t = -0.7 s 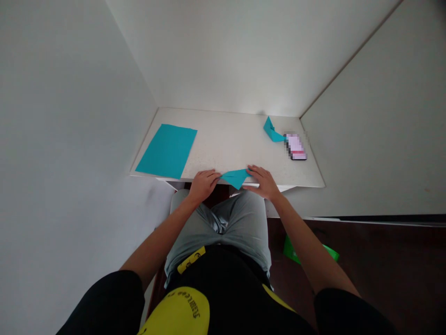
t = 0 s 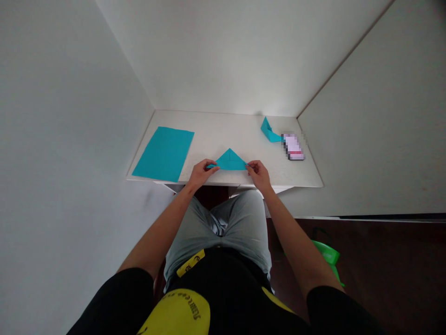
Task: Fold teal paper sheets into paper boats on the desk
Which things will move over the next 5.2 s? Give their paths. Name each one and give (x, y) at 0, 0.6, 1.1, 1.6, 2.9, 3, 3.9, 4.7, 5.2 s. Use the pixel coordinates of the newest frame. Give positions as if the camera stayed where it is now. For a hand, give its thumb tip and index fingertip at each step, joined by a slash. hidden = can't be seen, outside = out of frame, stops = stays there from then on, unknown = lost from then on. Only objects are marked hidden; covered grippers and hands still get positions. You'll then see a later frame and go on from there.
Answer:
teal folded paper boat: (230, 161) (230, 161) (231, 161) (231, 164) (231, 165) (231, 166) (234, 165) (226, 160) (221, 163)
left hand: (219, 167)/(215, 165) (217, 166)/(216, 164) (218, 167)/(214, 164) (218, 169)/(215, 170) (225, 176)/(225, 168) (226, 178)/(226, 169) (224, 172)/(229, 160) (221, 166)/(221, 154) (215, 161)/(217, 158)
right hand: (246, 165)/(248, 165) (245, 167)/(246, 166) (245, 167)/(246, 166) (246, 167)/(246, 167) (245, 167)/(245, 166) (246, 167)/(245, 167) (236, 166)/(245, 155) (230, 162)/(229, 153) (228, 162)/(225, 150)

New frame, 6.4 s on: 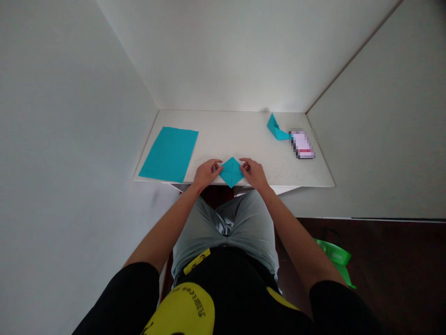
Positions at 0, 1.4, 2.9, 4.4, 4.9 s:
teal folded paper boat: (232, 171) (235, 169) (233, 164) (231, 157) (231, 162)
left hand: (221, 168)/(222, 161) (225, 164)/(227, 162) (232, 170)/(227, 156) (214, 153)/(212, 158) (225, 160)/(222, 161)
right hand: (241, 167)/(238, 160) (248, 160)/(245, 160) (237, 162)/(238, 157) (247, 156)/(250, 160) (240, 161)/(245, 165)

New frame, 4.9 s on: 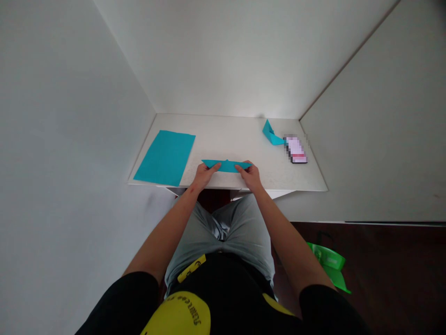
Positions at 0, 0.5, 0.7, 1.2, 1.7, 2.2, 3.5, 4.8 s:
teal folded paper boat: (227, 166) (227, 165) (226, 167) (229, 170) (256, 146) (263, 140) stops
teal paper sheet: (166, 157) (166, 157) (166, 157) (166, 157) (166, 157) (166, 157) (231, 168) (228, 164)
left hand: (221, 164)/(218, 165) (207, 155)/(212, 160) (207, 156)/(212, 159) (210, 156)/(215, 161) (211, 159)/(215, 160) (217, 161)/(216, 161) (218, 174)/(210, 147) (205, 159)/(205, 154)
right hand: (236, 165)/(241, 169) (249, 159)/(245, 167) (242, 167)/(241, 163) (243, 181)/(239, 178) (265, 158)/(260, 158) (258, 162)/(256, 157) (239, 172)/(236, 171) (248, 163)/(246, 164)

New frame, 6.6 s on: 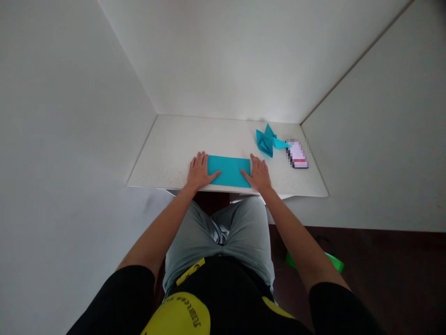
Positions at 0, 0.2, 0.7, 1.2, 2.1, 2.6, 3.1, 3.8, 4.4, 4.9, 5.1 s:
teal paper sheet: (229, 171) (229, 171) (231, 174) (228, 173) (231, 178) (233, 178) (230, 178) (232, 175) (229, 186) stops
left hand: (219, 171)/(207, 154) (219, 171)/(211, 155) (220, 177)/(227, 167) (228, 184)/(229, 167) (222, 183)/(225, 177) (225, 182)/(232, 178) (223, 191)/(223, 175) (213, 172)/(211, 174) (211, 186)/(214, 182) (209, 189)/(213, 187) (212, 187)/(213, 179)
right hand: (241, 169)/(251, 154) (242, 170)/(249, 155) (239, 176)/(238, 161) (228, 178)/(227, 165) (241, 186)/(237, 179) (243, 178)/(239, 169) (238, 194)/(239, 176) (250, 172)/(252, 175) (248, 187)/(240, 183) (247, 190)/(244, 187) (245, 185)/(244, 182)

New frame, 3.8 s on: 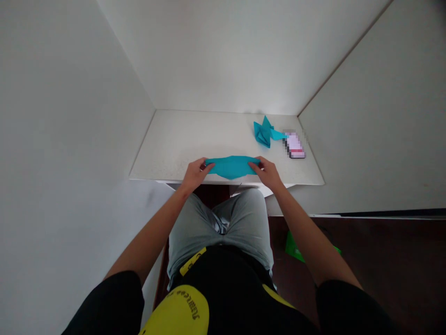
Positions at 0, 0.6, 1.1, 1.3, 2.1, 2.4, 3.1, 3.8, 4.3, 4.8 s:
teal paper sheet: (231, 167) (228, 177) (229, 180) (228, 180) (232, 175) (231, 177) (231, 177) (229, 160) stops
left hand: (213, 164)/(211, 166) (210, 178)/(214, 174) (209, 180)/(213, 179) (212, 178)/(213, 171) (214, 173)/(216, 170) (211, 180)/(220, 175) (216, 182)/(220, 173) (216, 165)/(213, 164) (217, 168)/(214, 165) (215, 167)/(212, 162)
right hand: (249, 163)/(251, 165) (247, 178)/(239, 175) (246, 180)/(243, 179) (244, 176)/(243, 173) (243, 168)/(239, 160) (251, 175)/(245, 173) (238, 185)/(241, 167) (246, 164)/(248, 162) stops

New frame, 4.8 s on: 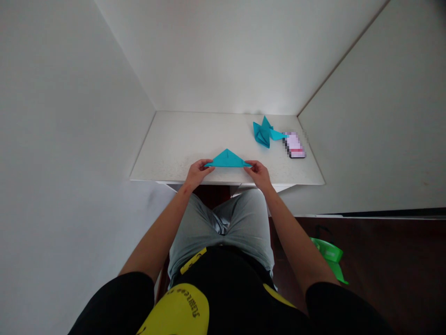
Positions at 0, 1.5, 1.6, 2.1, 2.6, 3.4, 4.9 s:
teal paper sheet: (227, 160) (223, 166) (224, 167) (226, 170) (227, 171) (233, 162) (227, 158)
left hand: (214, 168)/(212, 162) (216, 174)/(218, 167) (216, 173)/(218, 168) (217, 167)/(217, 161) (225, 179)/(228, 164) (219, 164)/(217, 161) (224, 160)/(219, 154)
right hand: (244, 167)/(245, 163) (232, 173)/(226, 168) (235, 172)/(230, 168) (237, 167)/(234, 161) (234, 176)/(229, 167) (241, 164)/(240, 162) (234, 166)/(235, 158)

